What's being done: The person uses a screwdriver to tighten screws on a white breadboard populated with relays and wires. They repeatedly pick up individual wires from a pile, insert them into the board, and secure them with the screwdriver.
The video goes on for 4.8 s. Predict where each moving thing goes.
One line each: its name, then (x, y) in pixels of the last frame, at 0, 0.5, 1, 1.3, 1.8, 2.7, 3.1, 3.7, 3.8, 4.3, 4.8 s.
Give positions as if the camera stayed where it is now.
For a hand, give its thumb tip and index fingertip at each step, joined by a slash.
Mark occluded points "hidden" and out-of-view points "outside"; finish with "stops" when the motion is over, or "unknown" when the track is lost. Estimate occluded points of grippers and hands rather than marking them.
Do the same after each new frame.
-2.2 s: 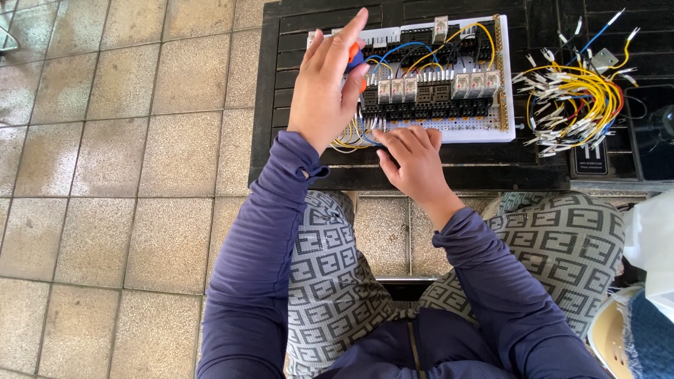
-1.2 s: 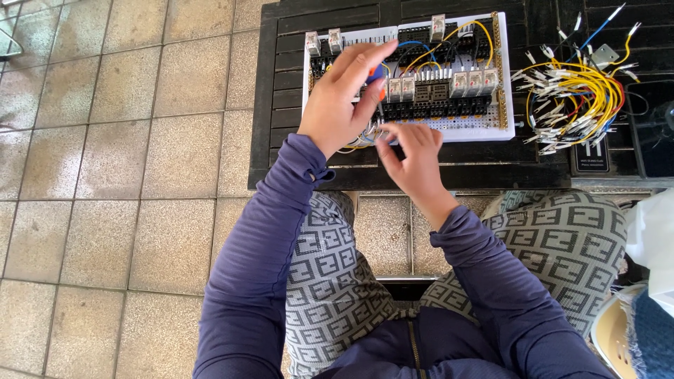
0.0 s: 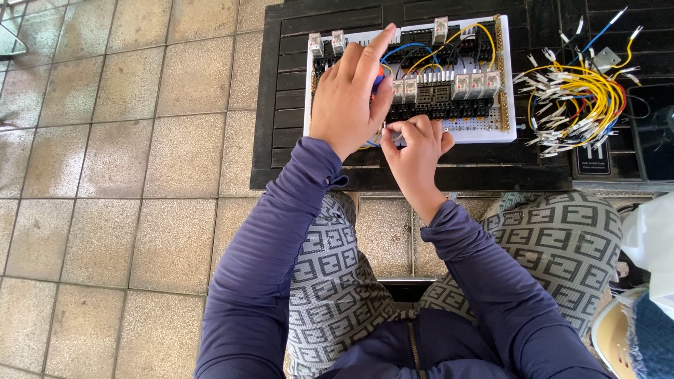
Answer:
left hand: (388, 76)/(388, 29) (395, 76)/(386, 43) (377, 81)/(392, 32) (385, 70)/(392, 38) (367, 70)/(389, 39) (383, 77)/(397, 40) (389, 80)/(400, 45) (381, 77)/(397, 35) (378, 74)/(399, 41) (384, 79)/(395, 36) (372, 70)/(377, 35)
right hand: (386, 132)/(390, 133) (386, 133)/(390, 135) (386, 137)/(392, 143) (386, 135)/(392, 139) (385, 137)/(379, 130) (372, 140)/(378, 148) (373, 141)/(378, 149) (373, 141)/(377, 148) (372, 141)/(376, 147) (372, 138)/(376, 138) (372, 136)/(380, 144)

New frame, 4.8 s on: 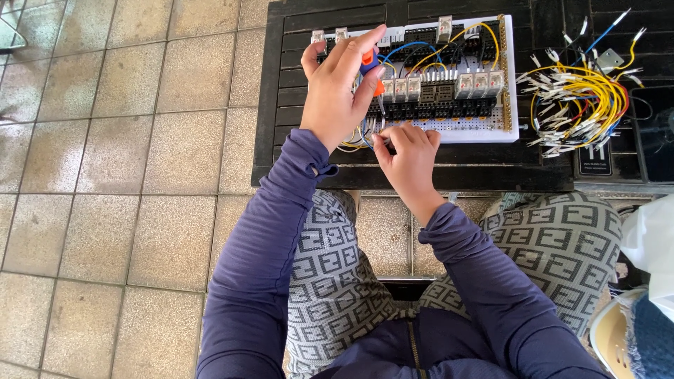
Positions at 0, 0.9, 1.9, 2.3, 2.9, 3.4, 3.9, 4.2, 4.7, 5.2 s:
blue and orange screwdriver: (373, 71) (390, 75) (380, 67) (381, 73) (387, 66) (390, 73) (391, 72) (386, 73) (377, 72) (377, 72)
left hand: (376, 67)/(382, 32) (392, 77)/(393, 48) (381, 65)/(395, 18) (395, 63)/(397, 29) (384, 67)/(402, 34) (401, 69)/(405, 53) (382, 76)/(409, 41) (402, 74)/(401, 50) (385, 67)/(392, 47) (391, 70)/(396, 48)
right hand: (375, 134)/(383, 142) (390, 130)/(396, 139) (382, 136)/(387, 144) (382, 134)/(387, 140) (381, 137)/(375, 129) (382, 139)/(378, 136) (382, 139)/(379, 138) (382, 138)/(377, 136) (382, 137)/(378, 135) (379, 133)/(382, 137)

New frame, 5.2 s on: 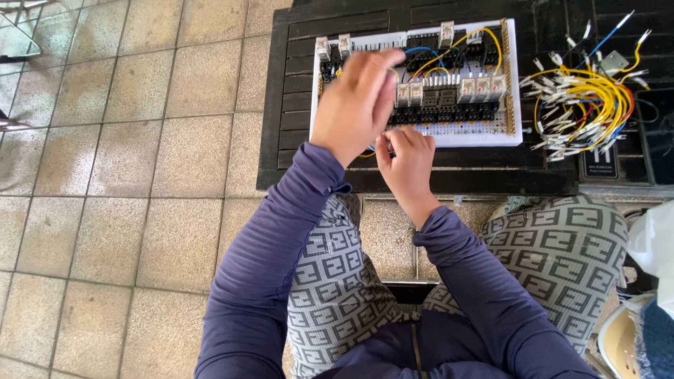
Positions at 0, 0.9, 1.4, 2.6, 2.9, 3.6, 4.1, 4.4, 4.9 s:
blue and orange screwdriver: (378, 79) (378, 79) (374, 79) (377, 78) (373, 78) (373, 76) (374, 79) (366, 79) (360, 78)
left hand: (392, 77)/(396, 56) (382, 78)/(385, 44) (394, 71)/(368, 63) (378, 84)/(392, 35) (365, 83)/(383, 35) (366, 81)/(386, 41) (381, 81)/(390, 47) (367, 82)/(374, 49) (368, 77)/(371, 46)
right hand: (382, 138)/(385, 143) (378, 133)/(381, 136) (379, 133)/(382, 135) (380, 142)/(384, 144) (383, 139)/(388, 138) (370, 142)/(378, 147) (364, 147)/(372, 147) (363, 149)/(370, 146) (371, 145)/(371, 146)

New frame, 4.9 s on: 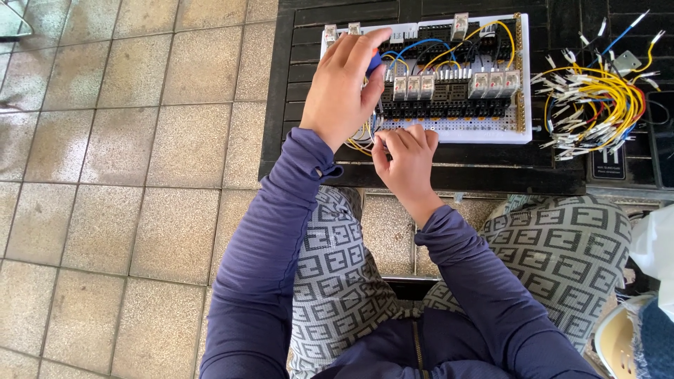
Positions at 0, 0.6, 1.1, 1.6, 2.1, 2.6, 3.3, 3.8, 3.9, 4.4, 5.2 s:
blue and orange screwdriver: (374, 67) hidden hidden (390, 74) (377, 73) (373, 68) (379, 72) (377, 67) stops
left hand: (381, 66)/(387, 34) (398, 67)/(393, 46) (390, 79)/(393, 40) (390, 72)/(396, 31) (383, 74)/(379, 57) (376, 65)/(370, 5) (393, 61)/(397, 34) (367, 68)/(385, 24) (373, 66)/(393, 29) (387, 60)/(390, 42) (383, 71)/(393, 24)
right hand: (378, 138)/(379, 139) (384, 128)/(389, 129) (386, 129)/(393, 139) (382, 137)/(390, 139) (387, 136)/(387, 136) (386, 136)/(387, 137) (386, 136)/(387, 138) (385, 147)/(383, 139) (364, 167)/(360, 159) (414, 334)/(401, 356) (472, 359)/(400, 375)

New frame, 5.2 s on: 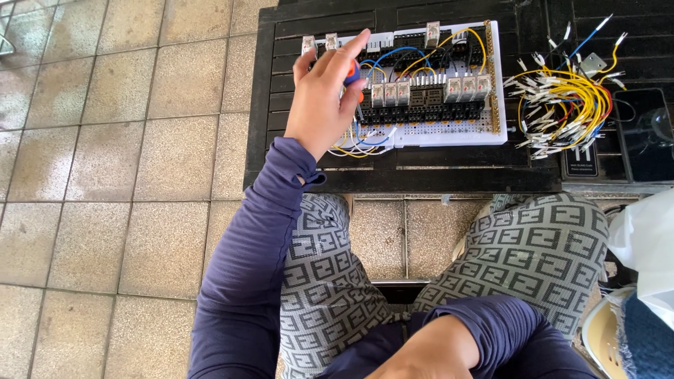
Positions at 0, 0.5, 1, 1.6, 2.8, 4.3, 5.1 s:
short blue wire with white ends: (370, 143) (363, 140) (359, 138) (358, 135) hidden (356, 148) (356, 148)
left hand: (358, 81)/(365, 37) (361, 70)/(360, 33) (353, 70)/(355, 39) (348, 88)/(365, 41) (362, 85)/(366, 39) (353, 81)/(362, 38) (373, 81)/(372, 49)
right hand: (437, 361)/outside (371, 156)/(353, 149) (360, 128)/(366, 135) (363, 132)/(365, 139) (364, 138)/(370, 143) (367, 147)/(371, 150) (365, 153)/(364, 152)

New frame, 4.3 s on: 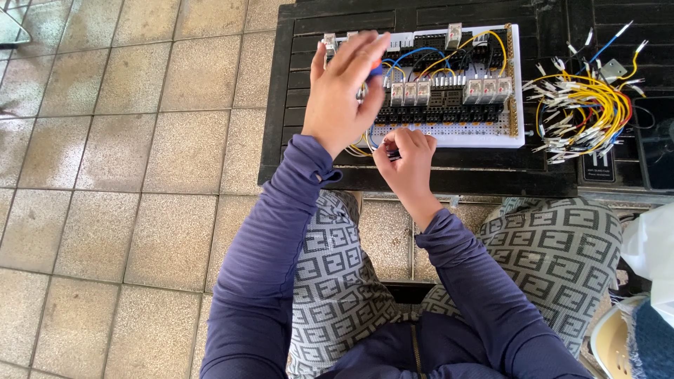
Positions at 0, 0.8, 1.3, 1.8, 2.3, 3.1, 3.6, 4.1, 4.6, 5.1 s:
blue and orange screwdriver: (376, 75) (378, 79) (380, 78) (380, 77) (358, 63) (360, 66) (362, 65) (368, 66) (380, 71) (373, 70)
short white wire: (372, 151) (370, 153) (365, 152) (374, 144) (363, 138) (363, 137) (364, 138) (364, 141) (371, 144) (379, 147)
left hand: (374, 80)/(387, 37) (395, 80)/(396, 48) (387, 76)/(396, 52) (377, 80)/(395, 53) (366, 60)/(365, 29) (365, 65)/(369, 36) (363, 70)/(373, 36) (378, 59)/(365, 14) (396, 59)/(383, 29) (384, 60)/(378, 26)
right hand: (382, 146)/(386, 149) (380, 152)/(379, 151) (372, 156)/(387, 169) (370, 138)/(379, 135) (374, 132)/(379, 148) (375, 129)/(378, 134) (373, 128)/(376, 136) (373, 132)/(377, 139) (371, 132)/(377, 139) (396, 125)/(401, 127)

